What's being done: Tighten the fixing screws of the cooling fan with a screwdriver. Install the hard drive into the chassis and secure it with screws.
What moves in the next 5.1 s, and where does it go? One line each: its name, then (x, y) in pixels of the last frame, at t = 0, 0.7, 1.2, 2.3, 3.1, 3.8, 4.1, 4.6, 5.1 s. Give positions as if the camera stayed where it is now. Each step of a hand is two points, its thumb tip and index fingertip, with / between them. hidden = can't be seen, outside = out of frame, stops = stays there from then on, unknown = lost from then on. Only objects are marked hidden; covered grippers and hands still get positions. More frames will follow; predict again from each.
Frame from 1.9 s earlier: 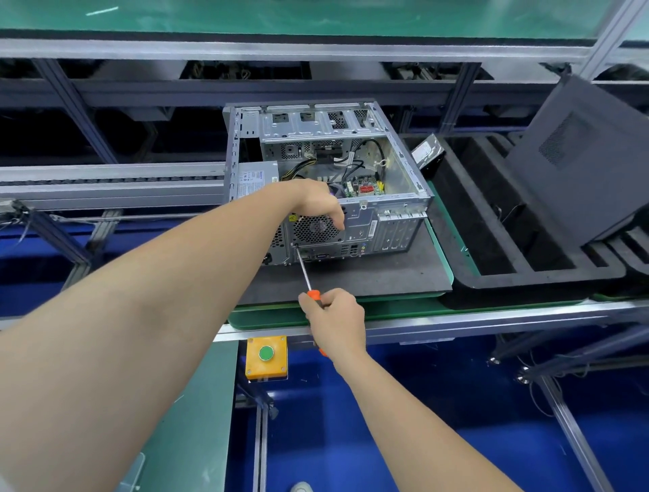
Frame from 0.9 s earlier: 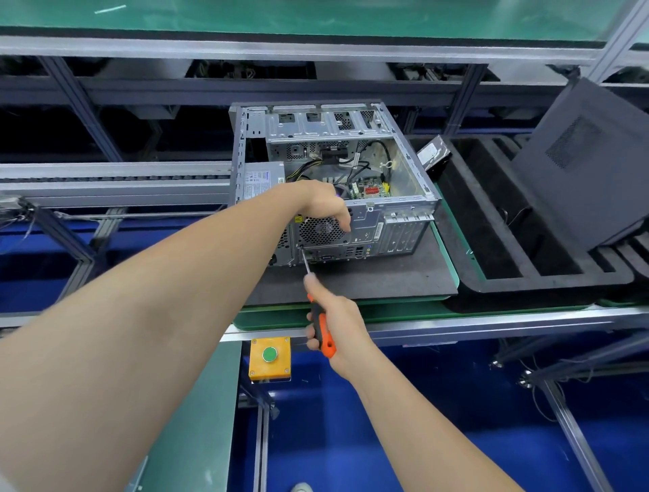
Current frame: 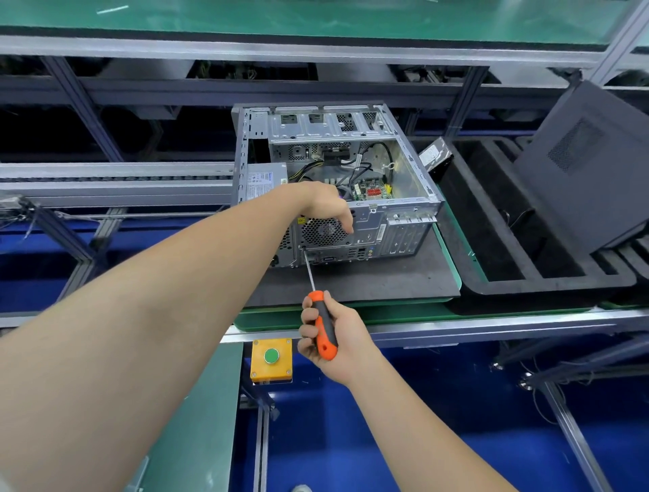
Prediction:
orange and black screwdriver: (318, 302) (403, 284) (401, 264) (394, 273) stops
hard drive: (435, 155) (435, 155) (435, 155) (435, 155) (439, 148) (439, 149) (459, 121) (441, 92) (379, 121)
left hand: (354, 229)/(336, 217) (365, 214)/(362, 203) (407, 266)/(403, 259) (479, 167)/(489, 163) (442, 156)/(440, 159) (437, 171)/(438, 159) (459, 119)/(459, 110) (434, 95)/(435, 93) (369, 90)/(366, 112)
right hand: (321, 293)/(301, 306) (403, 289)/(406, 289) (422, 270)/(420, 257) (491, 184)/(488, 177) (465, 157)/(460, 134) (447, 150)/(446, 134) (468, 81)/(469, 103) (479, 48)/(465, 61) (405, 109)/(394, 118)

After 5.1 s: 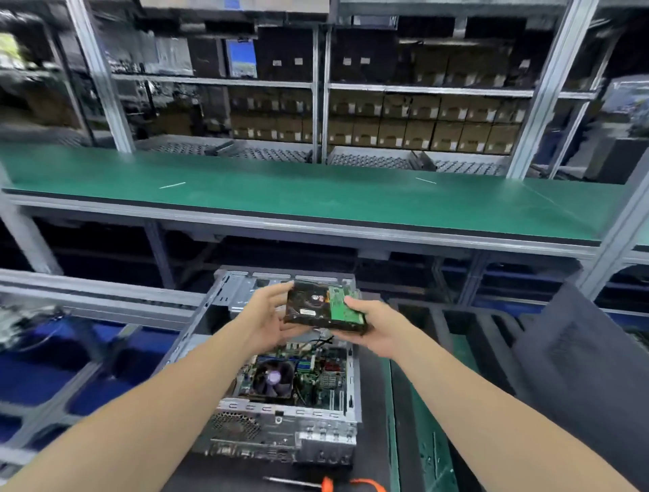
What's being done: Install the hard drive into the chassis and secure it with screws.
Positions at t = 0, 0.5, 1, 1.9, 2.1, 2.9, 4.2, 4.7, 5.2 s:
hard drive: (324, 306) (292, 353) (312, 349) (323, 341) (323, 341) (322, 335) (316, 325) stops
left hand: (299, 289)/(306, 301) (286, 333)/(296, 347) (295, 329)/(311, 344) (299, 320)/(316, 327) (301, 322)/(316, 328) (301, 321)/(316, 321) (299, 325)/(311, 325) (364, 312)/(372, 307) (416, 400)/(436, 393)
right hand: (341, 305)/(336, 308) (284, 368)/(284, 358) (307, 372)/(313, 361) (321, 347)/(335, 355) (323, 346)/(343, 355) (324, 334)/(348, 344) (323, 314)/(316, 325) (381, 306)/(372, 304) (470, 388)/(461, 390)

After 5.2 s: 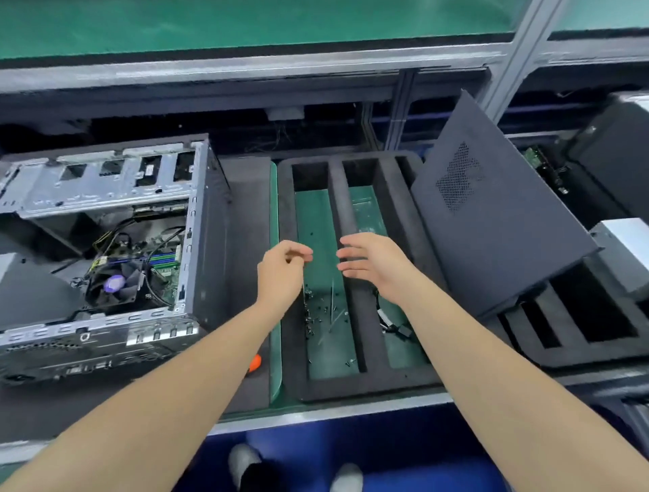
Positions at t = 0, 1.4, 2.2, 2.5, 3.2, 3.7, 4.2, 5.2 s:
left hand: (293, 266)/(312, 254) (300, 250)/(305, 240) (248, 225)/(245, 215) (288, 253)/(287, 244) (328, 297)/(331, 298) (339, 310)/(337, 310) (330, 293)/(330, 291) (327, 260)/(332, 261)
right hand: (347, 241)/(342, 244) (312, 247)/(305, 250) (242, 344)/(242, 336) (313, 287)/(304, 291) (353, 278)/(347, 266) stops

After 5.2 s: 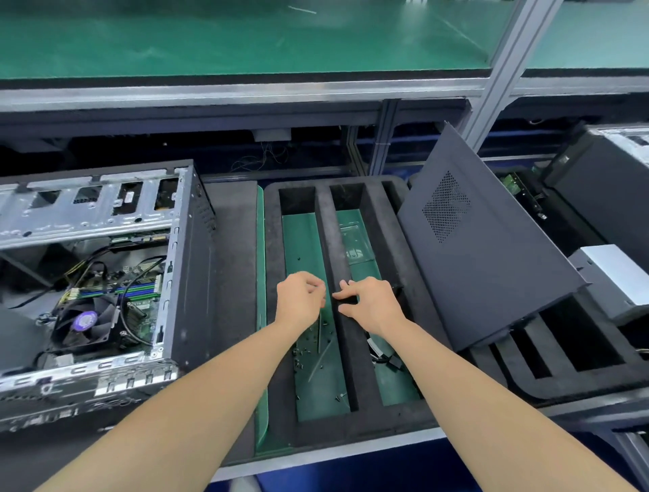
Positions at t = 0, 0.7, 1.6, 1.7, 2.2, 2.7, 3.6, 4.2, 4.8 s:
orange and black screwdriver: hidden (155, 456) outside outside (31, 192) (110, 151) (55, 111) outside outside
hard drive: (139, 240) (139, 240) (139, 240) (139, 240) (139, 240) (139, 240) (139, 240) (147, 239) (152, 241)
left hand: (315, 289)/(320, 290) (240, 251)/(242, 249) (49, 311)/(57, 298) (40, 305)/(45, 292) (62, 231)/(71, 229) (88, 214)/(92, 213) (53, 223)/(90, 249) (103, 203)/(131, 216) (114, 205)/(132, 216)
right hand: (343, 309)/(335, 294) (198, 442)/(213, 399) (150, 276)/(148, 291) (143, 256)/(139, 265) (148, 173)/(148, 178) (172, 151)/(172, 153) (132, 110)/(147, 93) (67, 96)/(68, 67) (43, 108)/(39, 74)

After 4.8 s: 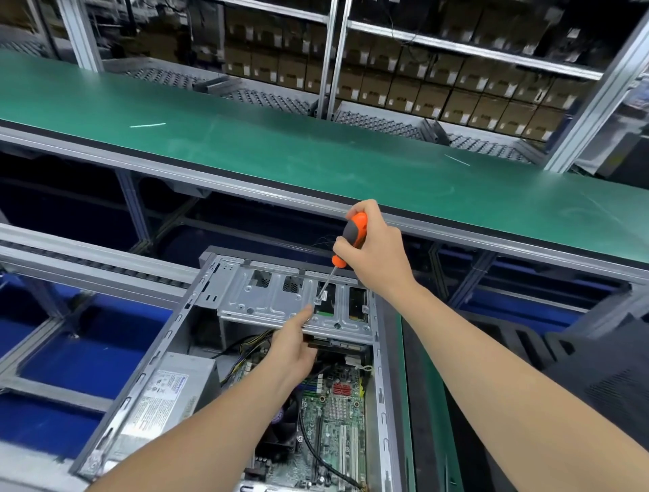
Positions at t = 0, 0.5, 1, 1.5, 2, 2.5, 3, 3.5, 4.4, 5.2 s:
orange and black screwdriver: (342, 257) (340, 259) (327, 257) (329, 259) (328, 260) (330, 263) (330, 261) (330, 262) (327, 260) (323, 259)
right hand: (337, 240)/(349, 219) (337, 240)/(348, 220) (317, 229)/(328, 228) (309, 219)/(335, 227) (319, 225)/(322, 224) (321, 234)/(321, 226) (310, 223)/(325, 220) (311, 218)/(332, 218) (308, 218)/(324, 218) (313, 221)/(318, 216)

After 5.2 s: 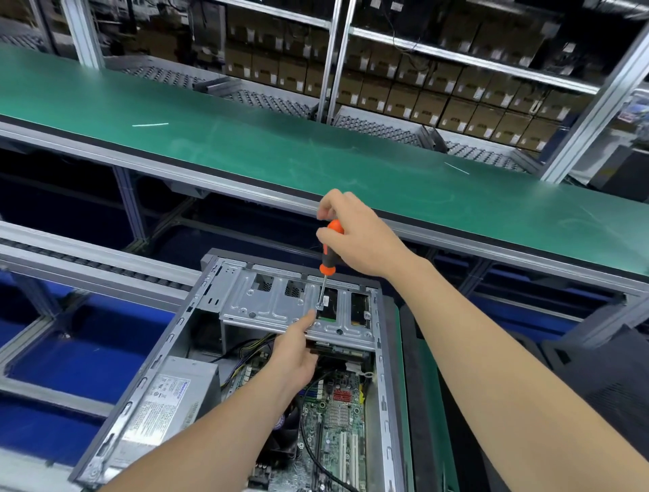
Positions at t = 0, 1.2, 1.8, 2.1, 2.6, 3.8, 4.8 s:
orange and black screwdriver: (329, 265) (338, 268) (405, 306) (498, 366) (502, 439) (495, 442) (496, 441)
hard drive: (338, 352) (340, 351) (324, 344) stops
left hand: (318, 309)/(313, 313) (321, 310)/(319, 314) (398, 327)/(394, 332) (471, 375)/(482, 379) (469, 487)/(474, 487) (441, 449)/(457, 454) outside
right hand: (320, 226)/(325, 222) (335, 226)/(340, 231) (420, 315)/(425, 314) (498, 393)/(497, 368) (492, 456)/(499, 431) (493, 461)/(492, 434) (492, 455)/(492, 431)

